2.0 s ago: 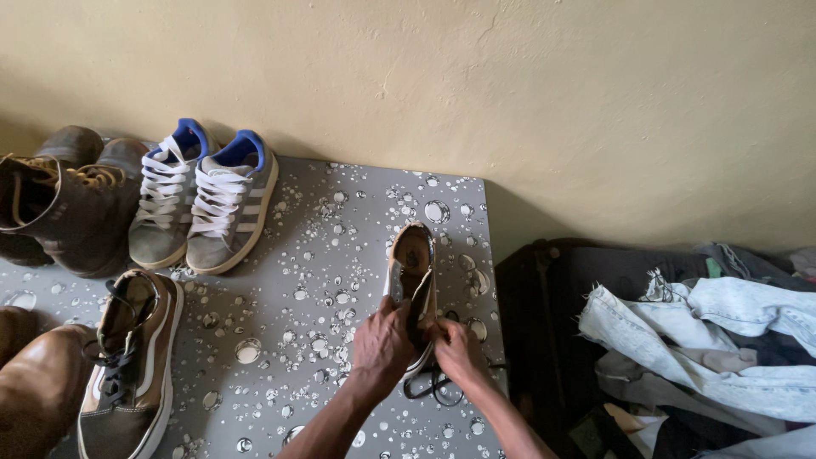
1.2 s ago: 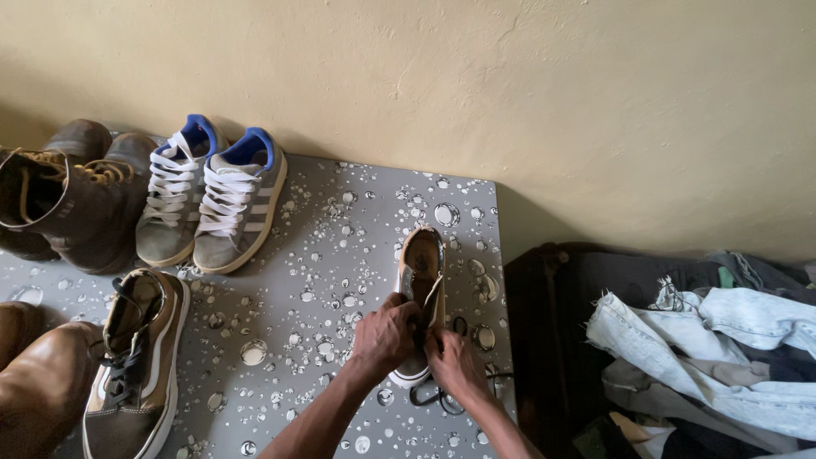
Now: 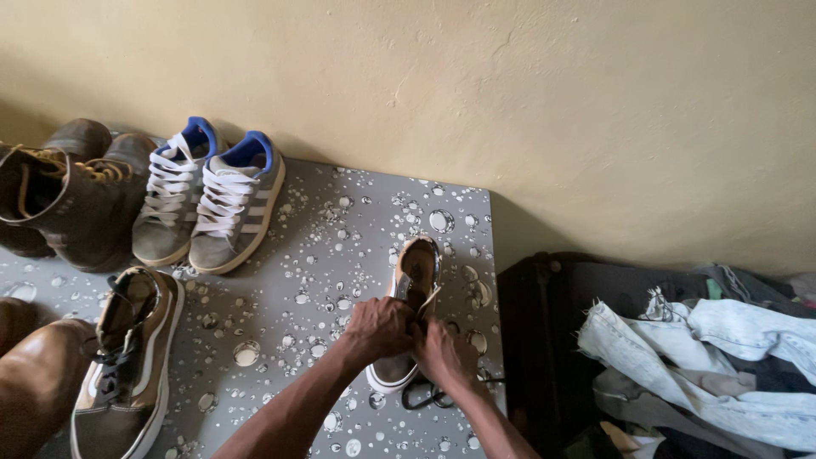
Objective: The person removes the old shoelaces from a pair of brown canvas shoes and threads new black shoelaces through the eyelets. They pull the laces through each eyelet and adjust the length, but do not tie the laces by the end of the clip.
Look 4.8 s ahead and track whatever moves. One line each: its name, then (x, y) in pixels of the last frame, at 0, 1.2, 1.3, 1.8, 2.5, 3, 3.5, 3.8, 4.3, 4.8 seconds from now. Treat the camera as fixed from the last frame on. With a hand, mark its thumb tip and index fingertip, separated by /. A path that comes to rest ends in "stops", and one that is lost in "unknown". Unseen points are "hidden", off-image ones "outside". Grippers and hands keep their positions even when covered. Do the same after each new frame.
brown canvas shoe: (409, 306) (401, 332) (401, 329) (407, 337) (407, 324) (412, 326) (400, 326) stops
black shoelace: (426, 395) (419, 343) (415, 334) (421, 325) (449, 312) (448, 339) (432, 380) (432, 382) (433, 384) (431, 390)
left hand: (410, 331)/(404, 325) (391, 312)/(398, 317) (395, 260)/(380, 259) (430, 269)/(419, 284) (413, 320)/(381, 349) (393, 333)/(385, 339) (385, 332)/(381, 344) stops
right hand: (418, 327)/(430, 323) (415, 339)/(425, 338) (413, 339)/(425, 332) (424, 325)/(423, 310) (512, 221)/(485, 227) (579, 188)/(561, 176) (410, 332)/(400, 328) (405, 339)/(405, 329) (403, 340)/(401, 336) (429, 334)/(406, 320)

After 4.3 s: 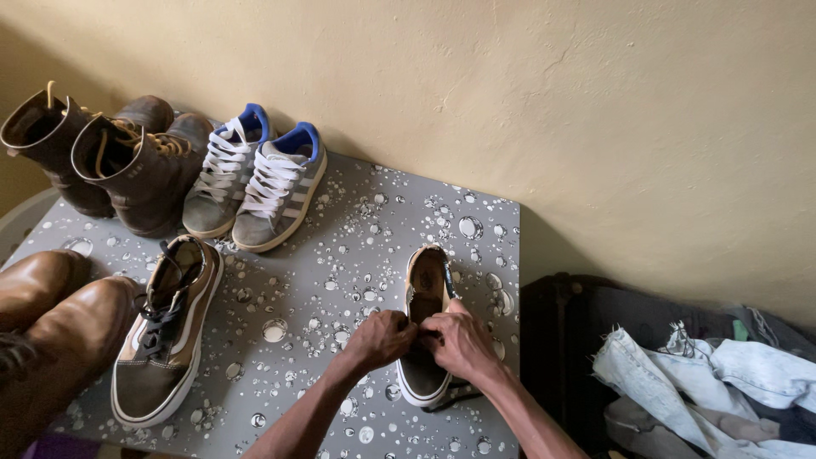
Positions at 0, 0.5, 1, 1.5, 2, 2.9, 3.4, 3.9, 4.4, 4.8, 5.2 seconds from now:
black shoelace: (453, 386) (450, 393) (454, 389) (454, 389) (454, 389) (454, 387) (453, 386) (459, 385) (468, 378) stops
left hand: (411, 329)/(401, 334) (412, 326)/(400, 340) (414, 325)/(402, 336) (413, 325)/(403, 335) (414, 325)/(402, 337) (413, 326)/(401, 338) (410, 324)/(401, 338) (415, 336)/(404, 338) (421, 372)/(408, 363) (419, 371)/(396, 373) (418, 372)/(393, 373)
right hand: (428, 339)/(426, 335) (454, 337)/(432, 321) (424, 340)/(424, 333) (429, 342)/(424, 331) (441, 348)/(424, 331) (422, 341)/(422, 333) (427, 334)/(419, 328) (432, 329)/(434, 327) (448, 332)/(445, 335) (451, 335)/(450, 339) (455, 334)/(447, 335)

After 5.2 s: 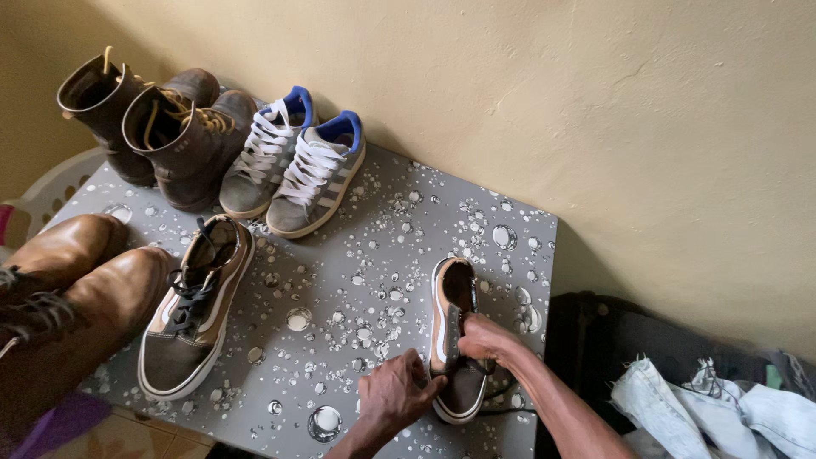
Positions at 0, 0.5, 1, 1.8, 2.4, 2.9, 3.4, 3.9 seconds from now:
black shoelace: (491, 395) (490, 398) (466, 402) (462, 402) (457, 404) (450, 406) (417, 275) (409, 279)
left hand: (442, 383)/(415, 381) (442, 382)/(419, 376) (427, 354)/(408, 353) (416, 352)/(401, 344) (428, 348)/(422, 335) (427, 343)/(427, 357) (289, 80)/(279, 50) (200, 28)/(195, 30)
right hand: (479, 347)/(470, 347) (476, 353)/(475, 352) (461, 342)/(463, 340) (435, 344)/(442, 335) (444, 343)/(446, 333) (437, 371)/(482, 300) (428, 364)/(502, 298) (433, 359)/(494, 307)

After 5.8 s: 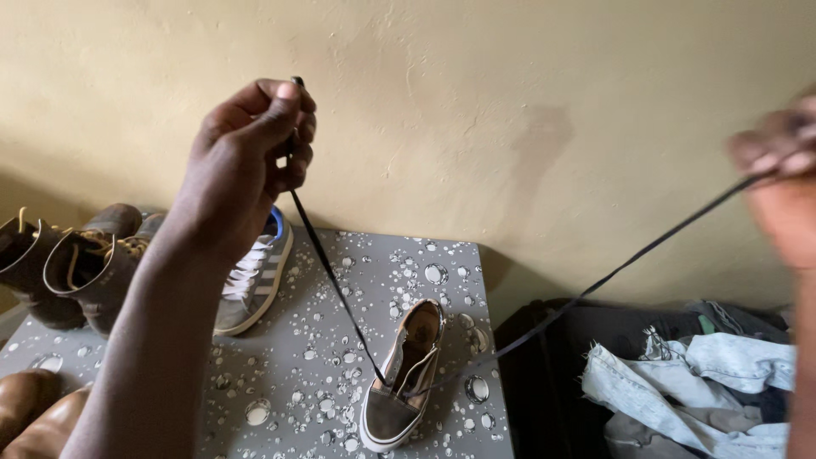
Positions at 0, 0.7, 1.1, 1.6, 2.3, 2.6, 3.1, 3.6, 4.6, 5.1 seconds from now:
brown canvas shoe: (404, 375) (404, 375) (404, 375) (404, 375) (404, 375) (404, 375) (407, 369) (408, 368) (421, 364) (445, 382)
black shoelace: (414, 390) (406, 389) (400, 393) (397, 392) (396, 392) (415, 296) (426, 269) (422, 259) (477, 246) (509, 258)
left hand: (292, 89)/(304, 115) (393, 183)/(392, 196) (383, 196)/(378, 224) (390, 206)/(393, 208) (399, 217)/(415, 216) (383, 262)/(380, 249) (389, 377)/(387, 367) (374, 355)/(377, 348) (411, 407)/(400, 367) (427, 361)/(458, 359)
right hand: (794, 125)/outside (469, 201)/(461, 120) (435, 213)/(412, 212) (438, 195)/(420, 186) (434, 210)/(435, 213) (465, 149)/(480, 164) (495, 66)/(514, 77) outside/(542, 38) outside outside/(655, 13)

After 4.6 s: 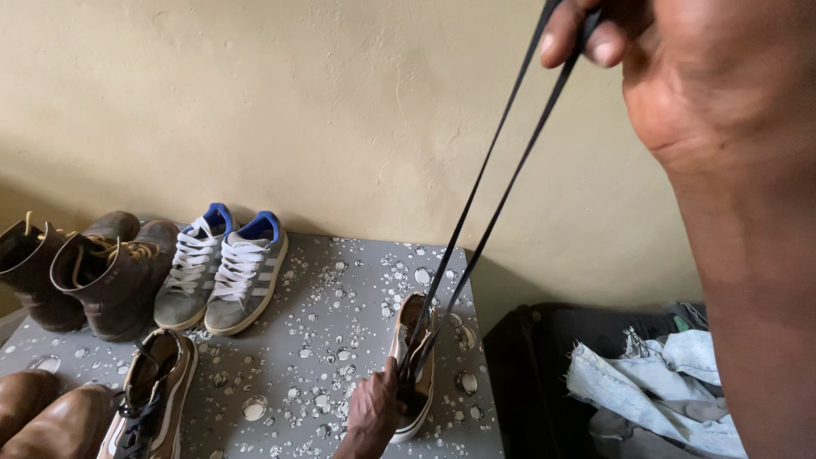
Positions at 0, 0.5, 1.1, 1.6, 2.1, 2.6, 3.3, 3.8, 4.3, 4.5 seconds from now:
brown canvas shoe: (412, 363) (435, 377) (425, 370) (425, 370) (425, 370) (425, 370) (426, 365) (421, 368) stops
black shoelace: (456, 236) (484, 245) (494, 215) (458, 324) (421, 367) (415, 389) (357, 376) (347, 377) stops
left hand: (402, 407)/(391, 367) (418, 359)/(447, 356) (481, 228)/(494, 250) (366, 150)/(382, 192) (101, 40)/(140, 85) (403, 358)/(407, 363) (411, 386)/(406, 394) (406, 381)/(400, 380) (399, 390)/(401, 392) (399, 389)/(403, 391)
right hand: outside/(618, 10) outside/(599, 30) outside/(625, 11) outside/(645, 19) (665, 176)/(652, 184) (445, 385)/(439, 378) (444, 388)/(441, 383) (440, 383)/(426, 366) (431, 375)/(421, 362) (440, 381)/(423, 370)

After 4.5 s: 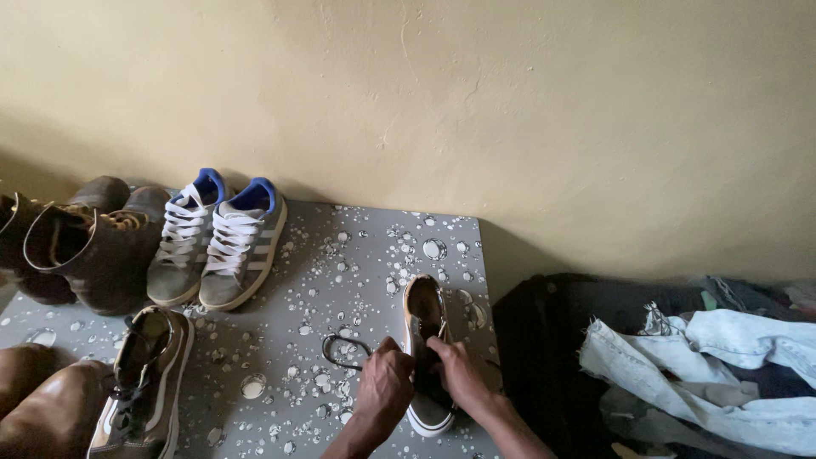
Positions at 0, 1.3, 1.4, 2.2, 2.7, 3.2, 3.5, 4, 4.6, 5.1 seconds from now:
brown canvas shoe: (427, 353) (426, 357) (426, 357) (422, 356) (425, 354) (426, 355) (427, 353) (430, 352) (416, 358) (393, 368)
black shoelace: (351, 353) (354, 355) (354, 354) (352, 357) (356, 358) (443, 367) (450, 342) (499, 306) (482, 286) (429, 337)
left hand: (406, 369)/(410, 371) (414, 375)/(422, 368) (418, 372)/(422, 368) (417, 360)/(416, 341) (426, 362)/(416, 338) (412, 362)/(406, 350) (411, 361)/(405, 349) (413, 364)/(405, 350) (396, 361)/(388, 355) (378, 376)/(376, 366)
right hand: (448, 359)/(431, 347) (456, 353)/(440, 349) (447, 360)/(438, 354) (433, 358)/(439, 360) (454, 356)/(450, 353) (455, 317)/(453, 326) (520, 267)/(519, 271) (706, 155)/(706, 156) (653, 144)/(649, 144) (455, 309)/(458, 312)

